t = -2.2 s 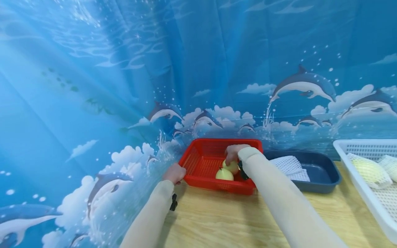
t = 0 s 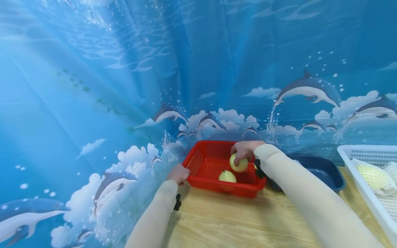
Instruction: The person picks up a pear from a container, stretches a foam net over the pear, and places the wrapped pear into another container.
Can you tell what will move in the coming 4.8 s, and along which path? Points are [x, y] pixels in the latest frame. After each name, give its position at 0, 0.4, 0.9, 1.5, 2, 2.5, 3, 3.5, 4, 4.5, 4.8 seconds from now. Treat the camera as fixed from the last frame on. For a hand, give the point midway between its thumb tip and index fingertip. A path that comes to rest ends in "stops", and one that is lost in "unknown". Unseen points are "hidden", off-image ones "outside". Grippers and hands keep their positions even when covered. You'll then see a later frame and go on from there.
yellow pear: [239, 163] [240, 160] [258, 170] [285, 199] [298, 223] [309, 228] [310, 233] stops
right hand: [232, 161] [234, 160] [252, 171] [282, 202] [294, 223] [302, 226] [303, 231] [301, 228] [301, 226] [306, 229] [308, 229]

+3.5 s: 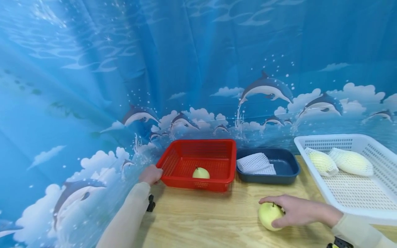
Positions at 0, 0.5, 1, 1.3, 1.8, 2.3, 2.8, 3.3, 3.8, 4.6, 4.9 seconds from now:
left hand: [158, 176] [157, 175] [157, 176] [159, 175] [159, 167] [181, 158] [222, 174] [250, 199] [258, 210] stops
right hand: [264, 213] [265, 211] [268, 213] [270, 213] [271, 211] [274, 209] [275, 212] [276, 212] [275, 212] [273, 205] [273, 192]

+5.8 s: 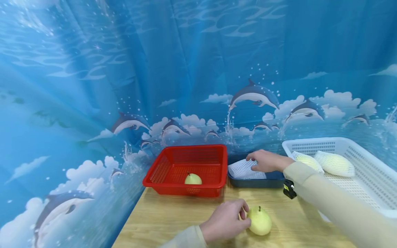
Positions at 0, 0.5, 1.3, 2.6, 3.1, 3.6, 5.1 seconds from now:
white foam net: [243, 168] [242, 168] [242, 168] [249, 176] [245, 197] [247, 206] [265, 223]
left hand: [249, 218] [249, 219] [246, 221] [241, 206] [242, 183] [243, 184] [251, 213]
right hand: [248, 166] [244, 162] [247, 163] [256, 167] [252, 189] [253, 198] [266, 209]

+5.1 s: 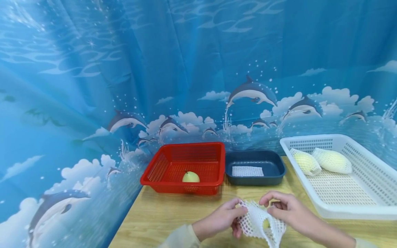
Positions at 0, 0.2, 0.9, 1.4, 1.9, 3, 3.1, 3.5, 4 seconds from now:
yellow pear: [259, 220] [259, 220] [259, 220] [259, 220] [258, 219] [258, 218] [258, 218] [258, 211] [258, 211]
white foam net: [262, 221] [259, 216] [257, 214] [258, 216] [258, 217] [258, 217] [258, 217] [258, 207] [257, 206]
left hand: [248, 211] [246, 206] [244, 206] [242, 210] [242, 207] [257, 220] [257, 221] [256, 209] [258, 209]
right hand: [263, 207] [264, 203] [261, 206] [267, 213] [267, 215] [261, 219] [260, 219] unknown

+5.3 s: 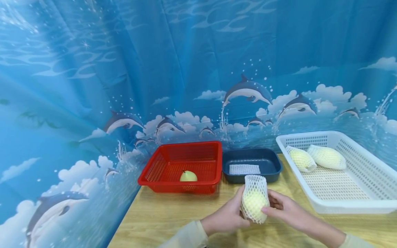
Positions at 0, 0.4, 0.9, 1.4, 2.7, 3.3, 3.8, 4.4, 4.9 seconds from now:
yellow pear: [254, 205] [255, 204] [255, 204] [253, 202] [251, 198] [249, 197] [250, 198] [253, 199] [249, 199]
white foam net: [255, 199] [255, 198] [255, 199] [253, 197] [250, 194] [248, 195] [250, 195] [253, 196] [250, 197]

